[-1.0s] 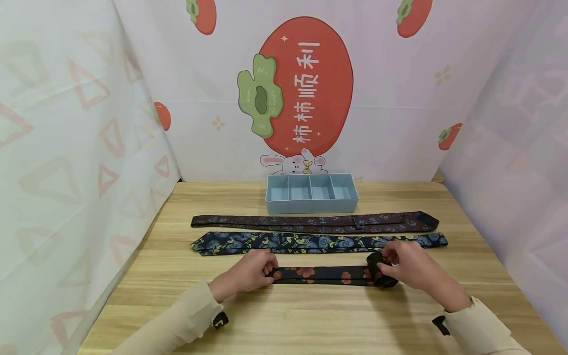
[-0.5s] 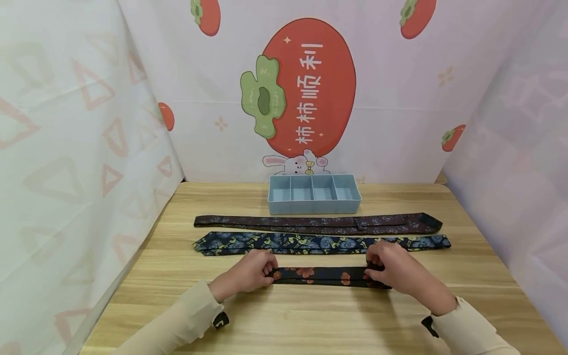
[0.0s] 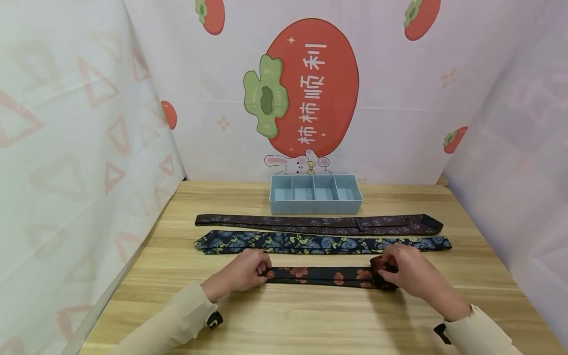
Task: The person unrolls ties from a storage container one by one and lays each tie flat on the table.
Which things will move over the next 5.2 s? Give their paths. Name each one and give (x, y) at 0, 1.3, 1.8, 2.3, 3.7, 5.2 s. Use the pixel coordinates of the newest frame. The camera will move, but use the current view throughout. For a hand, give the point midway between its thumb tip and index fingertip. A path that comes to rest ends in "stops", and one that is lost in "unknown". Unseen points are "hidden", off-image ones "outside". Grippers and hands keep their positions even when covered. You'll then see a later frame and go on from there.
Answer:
left hand: (269, 276) (261, 277) (250, 278) (248, 279) (239, 278) (226, 277)
right hand: (383, 271) (388, 268) (400, 267) (383, 268) (393, 271) (406, 269)

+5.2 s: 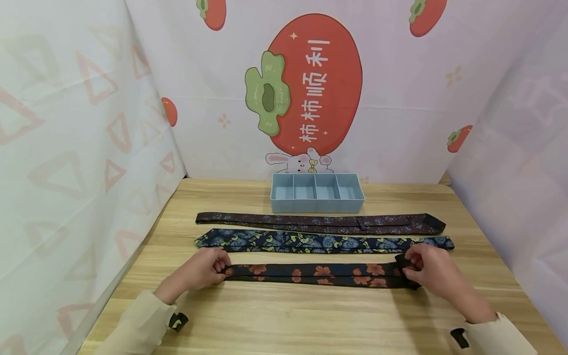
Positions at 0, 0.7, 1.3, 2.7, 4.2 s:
left hand: (226, 275) (217, 273) (208, 274) (196, 272) (187, 272)
right hand: (408, 270) (407, 265) (420, 265) (438, 264) (454, 261)

